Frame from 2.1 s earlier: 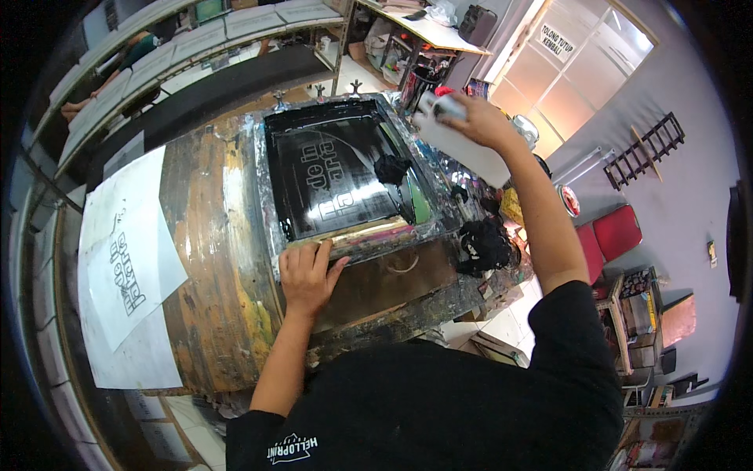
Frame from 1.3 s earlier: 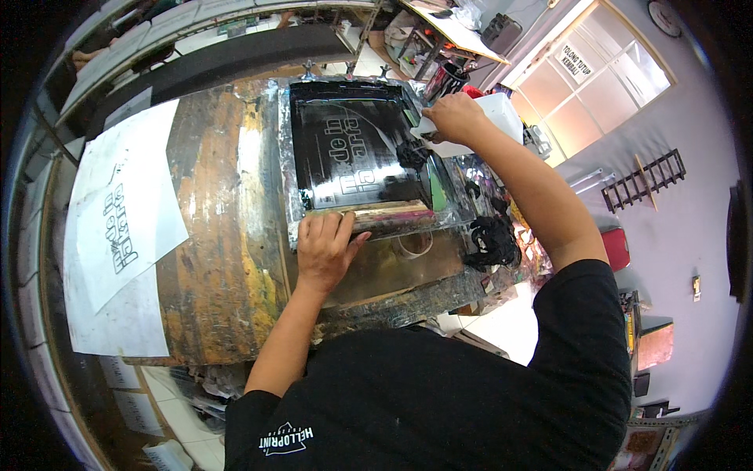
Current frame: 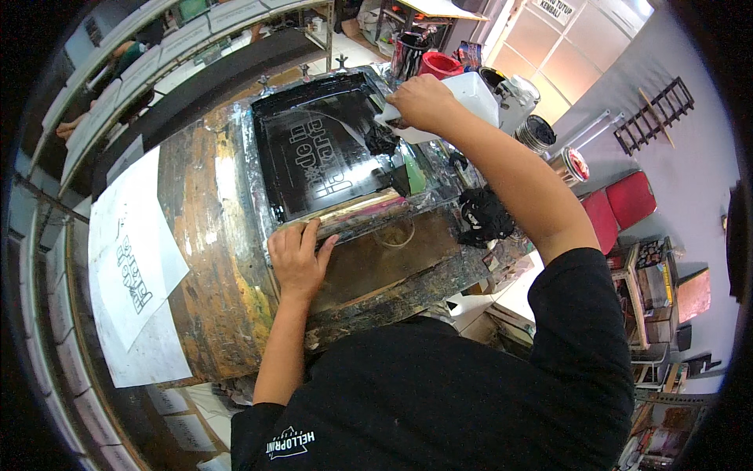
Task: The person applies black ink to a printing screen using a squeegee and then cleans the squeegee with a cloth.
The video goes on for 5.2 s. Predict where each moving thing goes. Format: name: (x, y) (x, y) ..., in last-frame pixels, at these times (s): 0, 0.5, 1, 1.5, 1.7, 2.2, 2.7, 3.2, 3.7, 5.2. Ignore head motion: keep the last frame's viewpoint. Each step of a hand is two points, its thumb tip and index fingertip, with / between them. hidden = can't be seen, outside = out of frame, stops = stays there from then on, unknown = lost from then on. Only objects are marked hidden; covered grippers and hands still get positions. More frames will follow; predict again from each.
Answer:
white plastic jug: (461, 104) (472, 109) (468, 86) (448, 96) stops
small ink-soaked black rag: (380, 139) (380, 139) (380, 139) (380, 139) (380, 139) (380, 139) (375, 146) (377, 105) (408, 185) (355, 184)
wooden squeegee: (344, 214) (342, 216) (344, 213) (343, 216) (343, 216) (344, 217) (343, 216) (343, 222) (345, 223) (350, 233)
left hand: (335, 237)/(315, 222) (331, 238)/(312, 222) (332, 240)/(314, 223) (334, 241)/(314, 225) (335, 241)/(315, 224) (336, 242)/(315, 226) (334, 239)/(311, 225) (338, 246)/(317, 226) (339, 247)/(320, 230) (342, 252)/(321, 234)
right hand: (401, 111)/(404, 108) (413, 119)/(415, 112) (469, 73)/(500, 68) (449, 96)/(480, 88) (447, 98)/(478, 85) (455, 104)/(482, 84) (387, 148)/(383, 145) (383, 108)/(378, 108) (425, 186)/(410, 181) (367, 174)/(357, 177)

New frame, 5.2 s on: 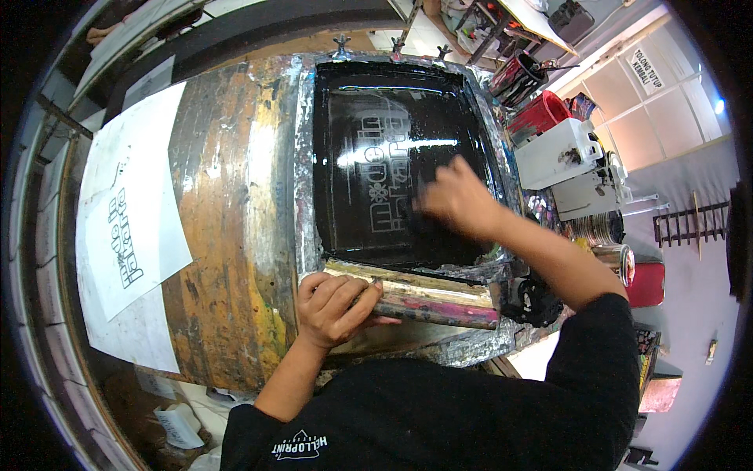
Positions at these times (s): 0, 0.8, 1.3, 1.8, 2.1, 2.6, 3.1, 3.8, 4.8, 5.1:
small ink-soaked black rag: (421, 215) (381, 106) (345, 172) (344, 99) (345, 144) (354, 93) (380, 217) (421, 206) (412, 108) (370, 227)
right hand: (438, 207)/(425, 206) (394, 105)/(388, 103) (376, 177)/(360, 178) (356, 107)/(347, 97) (359, 142)/(349, 135) (365, 94)/(357, 91) (397, 203)/(380, 208) (439, 198)/(421, 200) (421, 117)/(414, 105) (407, 238)/(389, 238)

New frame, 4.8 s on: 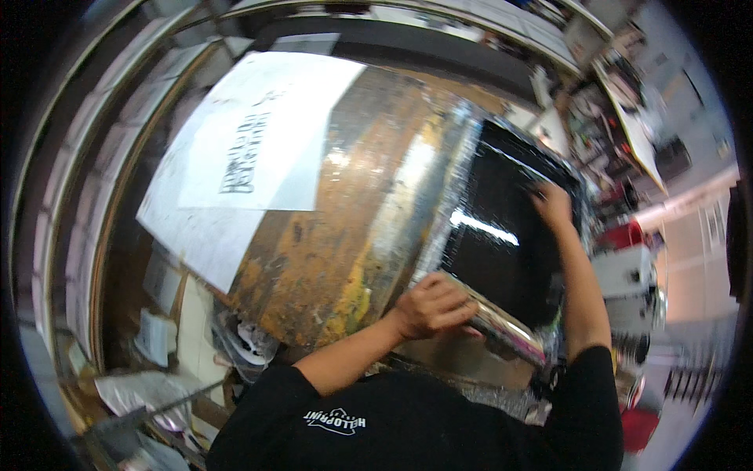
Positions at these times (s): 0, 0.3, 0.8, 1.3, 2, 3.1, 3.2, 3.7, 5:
small ink-soaked black rag: (533, 190) (473, 265) (444, 253) (544, 292) (511, 175) (496, 196) (513, 197) (545, 307) (487, 168)
right hand: (535, 199)/(533, 187) (494, 287)/(481, 281) (459, 274)/(443, 267) (554, 302)/(545, 288) (519, 184)/(517, 182) (505, 206)/(503, 199) (521, 208)/(519, 203) (550, 321)/(550, 313) (498, 179)/(496, 175)

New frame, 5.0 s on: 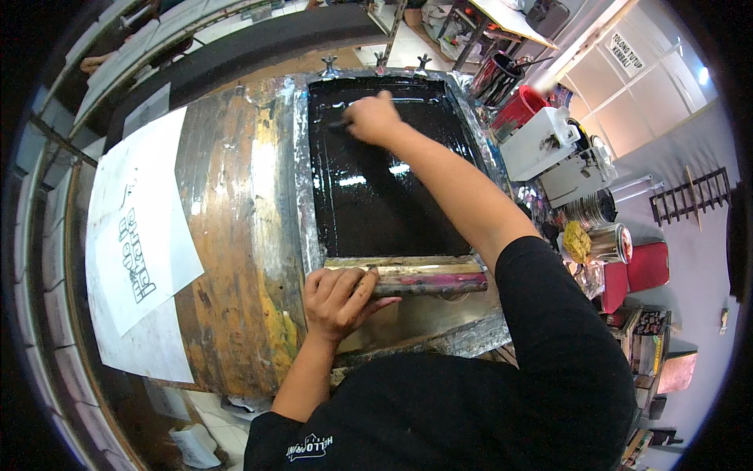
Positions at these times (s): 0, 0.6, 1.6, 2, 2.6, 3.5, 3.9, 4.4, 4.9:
small ink-soaked black rag: (341, 125) (465, 227) (455, 184) (432, 217) (465, 202) (579, 277) hidden hidden hidden
wooden squeegee: (406, 277) (409, 274) (406, 269) (402, 264) (405, 261) (404, 261) (398, 262) (408, 262) (417, 266)
left hand: (390, 295)/(372, 273) (392, 291)/(373, 271) (391, 287)/(370, 268) (389, 294)/(368, 264) (379, 289)/(365, 261) (377, 286)/(361, 258) (373, 286)/(360, 259) (381, 288)/(367, 261) (386, 286)/(373, 252)
right hand: (357, 128)/(354, 126) (484, 242)/(473, 239) (466, 196)/(461, 190) (448, 214)/(439, 208) (479, 209)/(475, 198) (580, 282)/(583, 273) (541, 290)/(548, 272) (540, 287)/(541, 274) (532, 285)/(546, 247)

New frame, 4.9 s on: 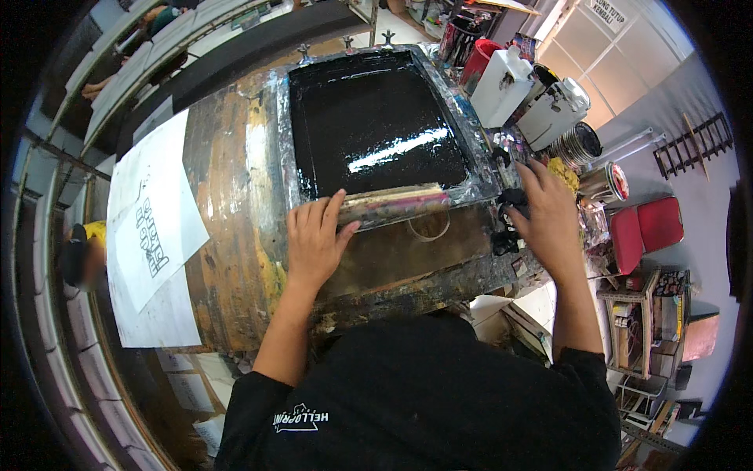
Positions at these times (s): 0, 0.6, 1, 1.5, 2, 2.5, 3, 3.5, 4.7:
wooden squeegee: (384, 204) (398, 178) (408, 201) (369, 81) (362, 72) (372, 200) (350, 127) (335, 75) (399, 198)
left hand: (358, 226)/(340, 193) (277, 222)/(258, 201) (341, 252)/(282, 212) (343, 262)/(281, 220) (343, 261)/(283, 218) (340, 249)/(285, 212) (343, 256)/(285, 215) (342, 258)/(284, 217) (335, 247)/(281, 212)
right hand: (507, 214)/(511, 170) (404, 181)/(394, 163) (417, 212)/(404, 189) (369, 90)/(367, 78) (365, 76)/(365, 66) (374, 211)/(369, 191) (351, 137)/(345, 122) (329, 80)/(332, 68) (406, 209)/(399, 188)

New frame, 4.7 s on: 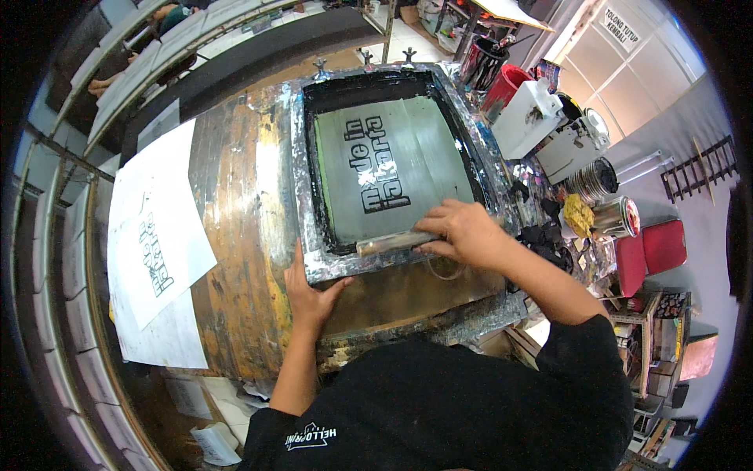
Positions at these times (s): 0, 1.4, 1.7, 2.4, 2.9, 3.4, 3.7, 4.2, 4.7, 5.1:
wooden squeegee: (421, 238) (410, 157) (437, 233) (394, 101) (390, 94) (374, 102) (370, 101) (369, 96) (411, 146) (383, 103)
left hand: (351, 281)/(295, 241) (350, 285)/(295, 245) (347, 283)/(294, 242) (347, 294)/(291, 251) (351, 295)/(293, 252) (353, 293)/(294, 250) (354, 295)/(295, 251) (353, 292)/(292, 250) (366, 185)/(346, 148) (378, 152)/(352, 148)
right hand: (427, 250)/(422, 227) (412, 166)/(410, 148) (442, 249)/(433, 226) (389, 110)/(390, 97) (389, 98)/(390, 86) (376, 107)/(375, 92) (366, 109)/(365, 93) (367, 100)/(367, 85) (390, 165)/(383, 147) (543, 252)/(547, 236)

